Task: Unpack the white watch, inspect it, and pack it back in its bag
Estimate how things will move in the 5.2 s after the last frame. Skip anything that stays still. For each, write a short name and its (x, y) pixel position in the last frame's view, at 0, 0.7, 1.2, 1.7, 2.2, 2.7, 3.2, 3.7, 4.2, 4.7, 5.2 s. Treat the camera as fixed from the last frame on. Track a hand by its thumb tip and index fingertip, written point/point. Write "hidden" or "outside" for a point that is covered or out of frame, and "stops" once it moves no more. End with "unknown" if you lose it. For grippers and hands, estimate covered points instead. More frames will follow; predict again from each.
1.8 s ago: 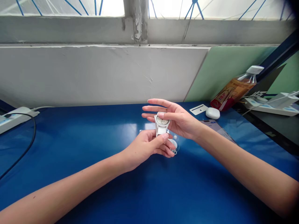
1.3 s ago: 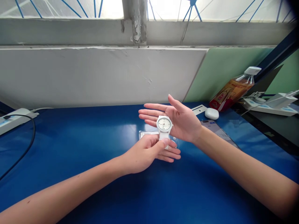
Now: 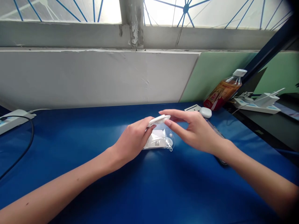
white wristwatch: (159, 119) (173, 128) (173, 130) (170, 133) (166, 134) hidden hidden hidden hidden hidden hidden
left hand: (156, 126)/(158, 124) (163, 151)/(160, 130) (161, 146)/(160, 128) (162, 147)/(160, 131) (162, 148)/(161, 131) (162, 148)/(160, 131) (162, 148)/(159, 130) (159, 145)/(157, 128) (158, 148)/(161, 131) stops
right hand: (165, 123)/(159, 115) (178, 125)/(175, 123) (176, 126)/(174, 128) (176, 135)/(170, 130) (172, 137)/(167, 136) (174, 140)/(165, 126) (171, 142)/(163, 127) (168, 147)/(163, 134) (169, 143)/(162, 136) (171, 147)/(161, 136) (167, 149)/(159, 141)

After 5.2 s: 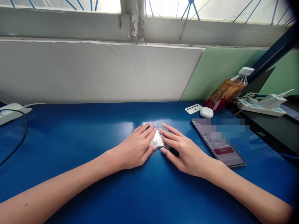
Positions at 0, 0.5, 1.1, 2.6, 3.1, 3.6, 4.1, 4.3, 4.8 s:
clear plastic bag with white card and tag: (156, 139) (156, 139) (156, 139) (161, 147) (159, 145) stops
left hand: (156, 147)/(159, 131) (156, 147)/(160, 131) (158, 150)/(154, 127) (161, 167)/(163, 124) (162, 164)/(159, 129) (151, 162)/(154, 128) (151, 164)/(153, 127) stops
right hand: (164, 150)/(157, 141) (164, 146)/(158, 143) (167, 139)/(163, 127) (170, 131)/(164, 127) (171, 164)/(163, 126) (171, 162)/(163, 126) (170, 163)/(164, 125) (171, 162)/(164, 124) (170, 160)/(163, 125)

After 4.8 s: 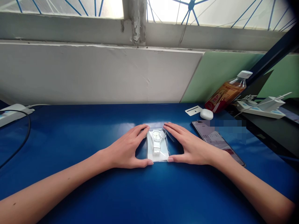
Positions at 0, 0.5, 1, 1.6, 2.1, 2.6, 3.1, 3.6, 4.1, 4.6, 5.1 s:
left hand: (151, 164)/(152, 128) (145, 152)/(152, 129) (145, 152)/(153, 131) (146, 154)/(148, 130) (146, 156)/(149, 130) (145, 153)/(149, 131) (145, 151)/(148, 120) (146, 160)/(153, 134) (145, 155)/(151, 131) (148, 153)/(148, 130) (148, 154)/(148, 130)
right hand: (171, 161)/(164, 126) (171, 144)/(164, 133) (172, 144)/(163, 127) (172, 154)/(165, 130) (173, 153)/(165, 129) (172, 154)/(163, 129) (176, 135)/(169, 138) (170, 135)/(169, 141) (170, 158)/(163, 129) stops

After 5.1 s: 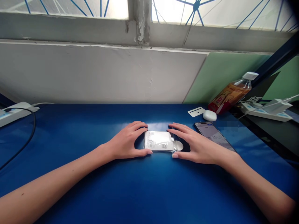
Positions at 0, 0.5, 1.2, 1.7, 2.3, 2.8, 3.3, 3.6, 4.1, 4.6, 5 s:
clear plastic bag with white card and tag: (159, 141) (158, 141) (159, 142) (159, 141) (158, 141) (156, 138) (154, 138) stops
left hand: (151, 154)/(150, 131) (150, 153)/(154, 132) (151, 156)/(154, 132) (151, 154)/(155, 133) (149, 152)/(154, 132) (147, 149)/(152, 128) stops
right hand: (175, 157)/(168, 130) (174, 150)/(168, 128) (174, 141)/(165, 132) (175, 140)/(164, 130) (177, 138)/(165, 132) (175, 138)/(168, 136) (172, 143)/(166, 138) (170, 143)/(165, 137) (168, 144)/(166, 141) (172, 143)/(168, 138) (173, 144)/(168, 139)

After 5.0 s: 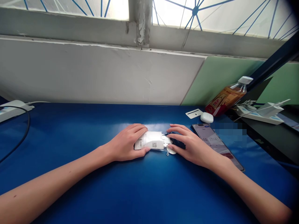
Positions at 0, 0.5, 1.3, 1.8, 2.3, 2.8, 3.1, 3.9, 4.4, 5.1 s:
white wristwatch: (166, 140) (167, 140) (169, 139) (169, 140) (171, 139) (177, 139) (177, 130) (177, 128) (179, 138) (154, 126)
left hand: (147, 149)/(150, 133) (148, 149)/(151, 132) (148, 148)/(151, 133) (148, 149)/(150, 132) (149, 149)/(150, 132) (148, 151)/(150, 134) (148, 151)/(150, 134) (152, 145)/(151, 111) (155, 146)/(159, 146) (159, 136)/(168, 147)
right hand: (170, 145)/(166, 140) (166, 145)/(163, 137) (171, 144)/(168, 137) (168, 145)/(164, 136) (170, 145)/(166, 137) (175, 145)/(173, 138) (181, 134)/(176, 125) (184, 132)/(176, 121) (172, 141)/(174, 138) (157, 107)/(142, 113)

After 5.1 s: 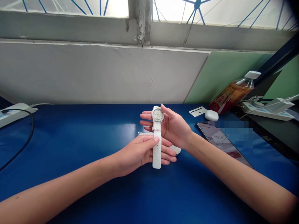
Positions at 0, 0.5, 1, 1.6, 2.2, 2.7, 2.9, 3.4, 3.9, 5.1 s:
left hand: (164, 136)/(173, 146) (164, 140)/(174, 152) (164, 139)/(174, 151) (166, 137)/(177, 147) (165, 138)/(175, 147) (164, 138)/(176, 151) (163, 137)/(176, 150) (169, 139)/(172, 141) (167, 138)/(176, 147) (165, 144)/(178, 155)
right hand: (160, 105)/(145, 112) (160, 107)/(143, 116) (163, 108)/(146, 115) (163, 108)/(146, 113) (167, 104)/(145, 113) (169, 103)/(148, 112) (167, 106)/(147, 112) (163, 106)/(154, 107) (158, 113)/(149, 112) (166, 105)/(147, 113)

